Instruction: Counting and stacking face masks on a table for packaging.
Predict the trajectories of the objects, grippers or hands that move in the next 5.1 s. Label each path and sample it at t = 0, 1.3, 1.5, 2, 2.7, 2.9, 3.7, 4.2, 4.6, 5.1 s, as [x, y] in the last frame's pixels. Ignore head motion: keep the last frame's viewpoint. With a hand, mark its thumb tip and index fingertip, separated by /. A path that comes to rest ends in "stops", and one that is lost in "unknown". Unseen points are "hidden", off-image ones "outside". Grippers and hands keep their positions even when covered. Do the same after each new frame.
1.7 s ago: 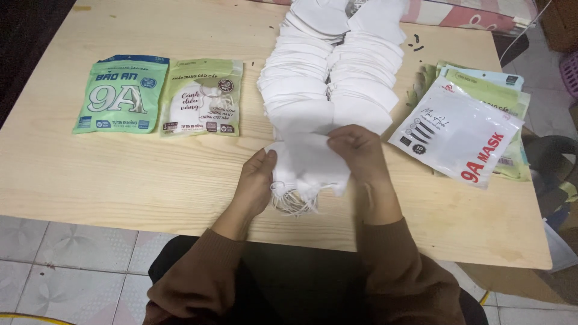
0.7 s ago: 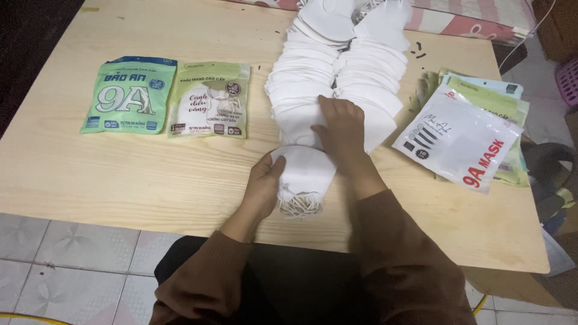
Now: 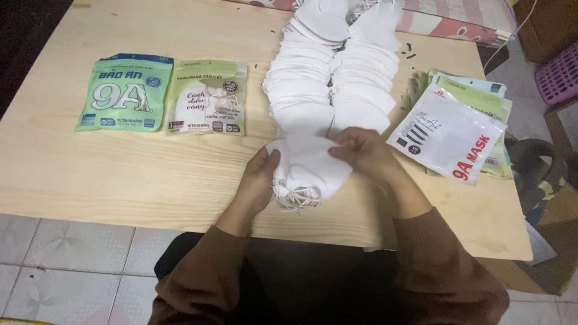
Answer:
stack of white face masks: [294, 179] [304, 173] [304, 173] [305, 174] [300, 177] [300, 176] [306, 180] [311, 175] stops
white face mask: [303, 120] [297, 123] [298, 126] [304, 120] [324, 169] [321, 169] [320, 175] hidden hidden hidden
left hand: [278, 150]/[286, 142] [284, 154]/[289, 149] [285, 154]/[290, 149] [286, 155]/[290, 151] [287, 153]/[295, 149] [288, 153]/[296, 148] [289, 154]/[297, 149] [293, 157]/[296, 149] [293, 163]/[283, 134] [291, 162]/[298, 155]
right hand: [320, 151]/[322, 142] [311, 115]/[313, 108] [312, 113]/[320, 116] [326, 108]/[334, 109] [332, 159]/[331, 151] [330, 158]/[330, 151] [329, 160]/[327, 153] [339, 143]/[338, 135] [366, 133]/[378, 103] [367, 131]/[378, 107]

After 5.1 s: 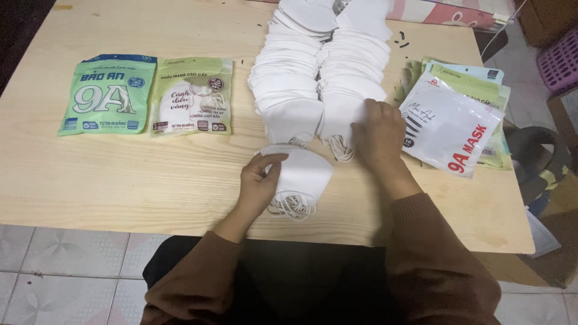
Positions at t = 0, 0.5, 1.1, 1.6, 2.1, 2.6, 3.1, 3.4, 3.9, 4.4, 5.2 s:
white face mask: [343, 117] [362, 104] [295, 167] hidden hidden hidden hidden hidden hidden hidden hidden
white face mask: [294, 120] [294, 120] [294, 120] [291, 120] [314, 136] [300, 168] hidden hidden hidden hidden hidden
white face mask: hidden hidden hidden hidden hidden [291, 119] [288, 118] [289, 124] [321, 140] [301, 165] hidden
left hand: [278, 163]/[286, 155] [278, 160]/[282, 151] [272, 151]/[278, 151] [274, 153]/[278, 155] [270, 152]/[280, 157] [273, 153]/[280, 157] stops
right hand: [358, 127]/[368, 103] [389, 97]/[392, 96] [307, 151]/[311, 147] [313, 120]/[316, 98] [340, 127]/[342, 121] [318, 159]/[318, 153] [308, 122]/[313, 98] [314, 117]/[317, 103] [339, 123]/[345, 117] [317, 151]/[319, 145] [359, 121]/[364, 107]

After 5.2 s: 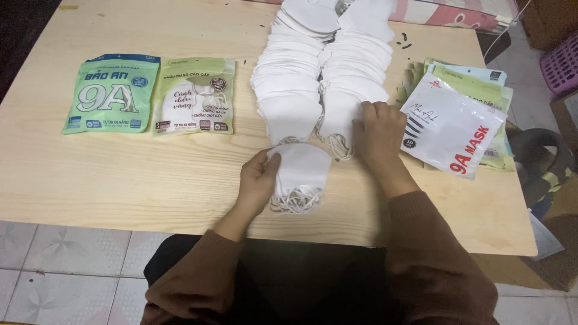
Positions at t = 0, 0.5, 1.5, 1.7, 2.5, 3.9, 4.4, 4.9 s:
stack of white face masks: [300, 173] [298, 174] [298, 173] [297, 172] [293, 185] [305, 177] [303, 183] [305, 182]
white face mask: [344, 117] [357, 110] hidden hidden hidden hidden hidden hidden
white face mask: [292, 117] [292, 117] [292, 117] [288, 116] [317, 162] hidden hidden hidden
white face mask: hidden hidden hidden hidden [349, 113] [347, 122] [311, 166] [296, 158]
left hand: [277, 156]/[281, 148] [276, 155]/[282, 149] [280, 155]/[284, 151] [281, 154]/[286, 149] [281, 156]/[286, 151] [284, 165]/[286, 153] [283, 155]/[287, 155] [270, 156]/[274, 150]
right hand: [360, 121]/[365, 107] [382, 99]/[385, 98] [316, 124]/[315, 113] [306, 117]/[307, 98] [329, 150]/[331, 142] [367, 114]/[370, 112] [325, 159]/[326, 148] [307, 161]/[312, 146]

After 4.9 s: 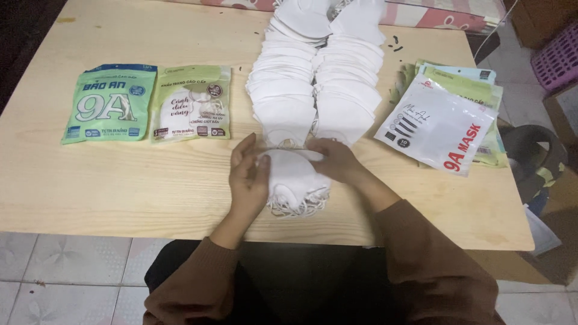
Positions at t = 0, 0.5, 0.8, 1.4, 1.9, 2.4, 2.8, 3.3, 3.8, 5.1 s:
stack of white face masks: [299, 182] [313, 165] [325, 131] [331, 121] stops
small stack of white face masks: hidden [251, 148] [281, 165] [286, 171] [296, 181] [297, 182] [296, 180] [286, 178] [295, 182] [281, 177]
white face mask: hidden hidden hidden [328, 136] [305, 180] [301, 180] hidden hidden hidden hidden
white face mask: hidden hidden hidden hidden hidden [325, 132] [323, 136] [326, 156] [302, 180] hidden
white face mask: hidden hidden hidden hidden hidden hidden hidden hidden [325, 132] [329, 152]
left hand: [265, 158]/[269, 153] [221, 150]/[224, 143] [255, 155]/[260, 152] [261, 157]/[270, 154] [272, 157]/[285, 155] [277, 160]/[285, 152] [275, 159]/[284, 154] [268, 158]/[277, 153] [276, 157]/[283, 151] [266, 156]/[272, 149]
right hand: [302, 163]/[307, 148] [310, 160]/[317, 134] [329, 133]/[338, 102] [345, 128]/[343, 124] [306, 167]/[308, 160] [304, 164]/[304, 159] [338, 137]/[338, 118] [339, 141]/[343, 130] [305, 165]/[307, 160] [345, 147]/[350, 129]

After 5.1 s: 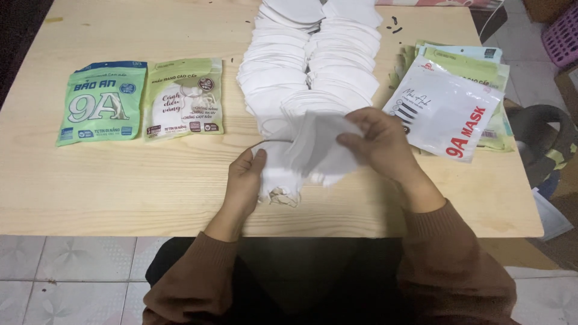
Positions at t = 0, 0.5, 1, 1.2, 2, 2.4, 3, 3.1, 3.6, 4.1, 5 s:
small stack of white face masks: [278, 172] [290, 178] [287, 178] [287, 178] [297, 176] [294, 175] [291, 175] [291, 176] [296, 174] [293, 173] [295, 178]
white face mask: [325, 145] [305, 176] [304, 162] [311, 173] hidden hidden hidden hidden hidden hidden hidden
white face mask: hidden hidden hidden hidden [317, 128] [318, 131] [301, 168] [298, 168] hidden hidden hidden
white face mask: hidden hidden hidden hidden hidden hidden hidden [319, 123] [316, 125] [323, 119] [300, 172]
left hand: [262, 152]/[269, 145] [268, 151]/[280, 144] [270, 153]/[279, 147] [272, 155]/[279, 147] [281, 159]/[285, 150] [276, 157]/[280, 150] [272, 154]/[280, 149] [274, 154]/[281, 149] [277, 156]/[281, 149] [272, 156]/[277, 150] [279, 157]/[281, 151]
right hand: [341, 140]/[346, 121] [302, 164]/[301, 150] [311, 145]/[312, 136] [310, 155]/[307, 148] [330, 130]/[330, 111] [339, 118]/[339, 113] [307, 155]/[308, 150] [303, 158]/[304, 152] [328, 130]/[330, 101] [340, 112]/[341, 107] [300, 161]/[300, 156]

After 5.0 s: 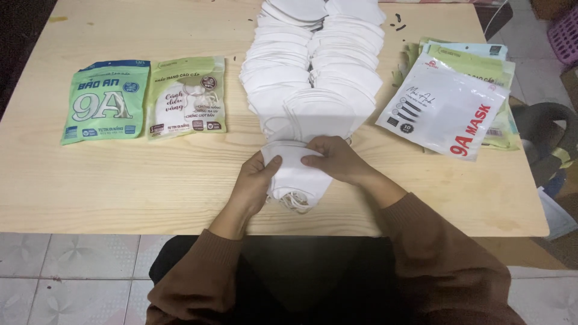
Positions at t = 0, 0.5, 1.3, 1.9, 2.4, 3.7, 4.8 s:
white face mask: [321, 122] [321, 122] [320, 124] [318, 124] [310, 155] hidden hidden
white face mask: hidden hidden hidden hidden hidden [315, 122] [330, 118]
left hand: [281, 156]/[283, 149] [277, 162]/[264, 130] [277, 161]/[287, 153] [276, 161]/[286, 152] [261, 145]/[279, 148] [275, 153]/[281, 149] [270, 152]/[278, 149]
right hand: [302, 160]/[302, 154] [332, 129]/[336, 99] [343, 123]/[340, 118] [337, 124]/[336, 112] [317, 148]/[317, 133] [334, 129]/[337, 109] [338, 124]/[345, 111]

